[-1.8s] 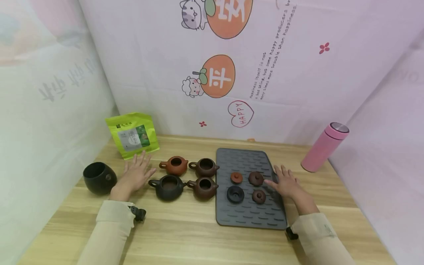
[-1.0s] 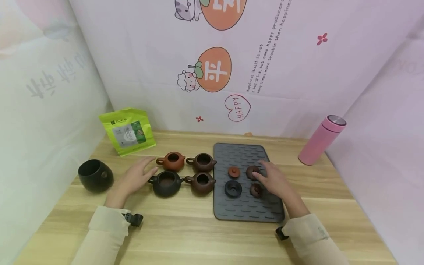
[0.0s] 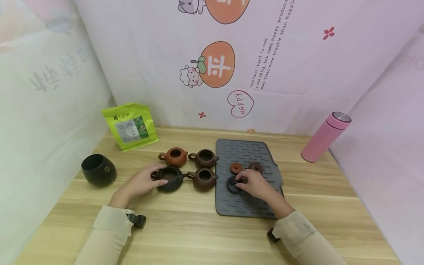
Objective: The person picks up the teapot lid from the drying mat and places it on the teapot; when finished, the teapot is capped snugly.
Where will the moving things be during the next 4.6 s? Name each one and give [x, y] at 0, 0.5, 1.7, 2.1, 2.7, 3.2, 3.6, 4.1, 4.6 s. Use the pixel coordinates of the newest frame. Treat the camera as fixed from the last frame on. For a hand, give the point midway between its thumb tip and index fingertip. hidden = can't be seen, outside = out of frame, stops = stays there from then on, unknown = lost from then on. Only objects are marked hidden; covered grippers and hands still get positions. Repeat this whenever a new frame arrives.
black teapot lid: [235, 185] [235, 183] [199, 167] [182, 169] [170, 173] [168, 175] [168, 175] [169, 174] hidden
left hand: [171, 173] [171, 174] [171, 175] [170, 175] [171, 174] [171, 175] [170, 175] [176, 170] [196, 168]
right hand: [239, 184] [240, 182] [203, 166] [186, 167] [174, 170] [172, 173] [172, 173] [194, 163] [232, 165]

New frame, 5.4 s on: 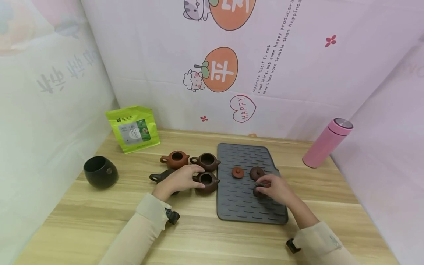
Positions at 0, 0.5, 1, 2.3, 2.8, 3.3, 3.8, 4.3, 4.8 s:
small brown teapot lid: [260, 191] [260, 191] [254, 187] [213, 176] [207, 179] stops
left hand: [209, 179] [208, 179] [208, 179] [208, 179] [208, 179] [208, 179] [191, 159] [183, 157] [182, 158]
right hand: [261, 186] [263, 191] [256, 186] [217, 175] [210, 177] [209, 178] [233, 166] [240, 168] [240, 171]

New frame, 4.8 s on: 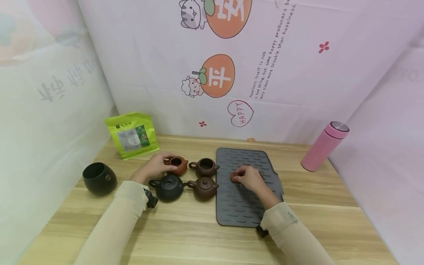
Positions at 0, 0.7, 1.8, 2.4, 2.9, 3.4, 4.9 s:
orange-red teapot lid: [236, 177] [234, 173] [214, 160] [200, 158] [190, 158] [179, 161] [176, 160]
left hand: [181, 162] [181, 162] [181, 162] [181, 162] [181, 162] [181, 162] [188, 157]
right hand: [239, 175] [238, 172] [217, 159] [203, 157] [192, 158] [181, 159] [201, 155]

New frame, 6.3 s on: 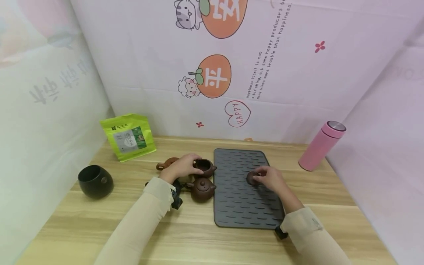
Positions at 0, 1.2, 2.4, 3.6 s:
dark brown teapot lid: [254, 178] [249, 172] [223, 162] [205, 163]
right hand: [258, 174] [253, 169] [226, 159] [207, 160]

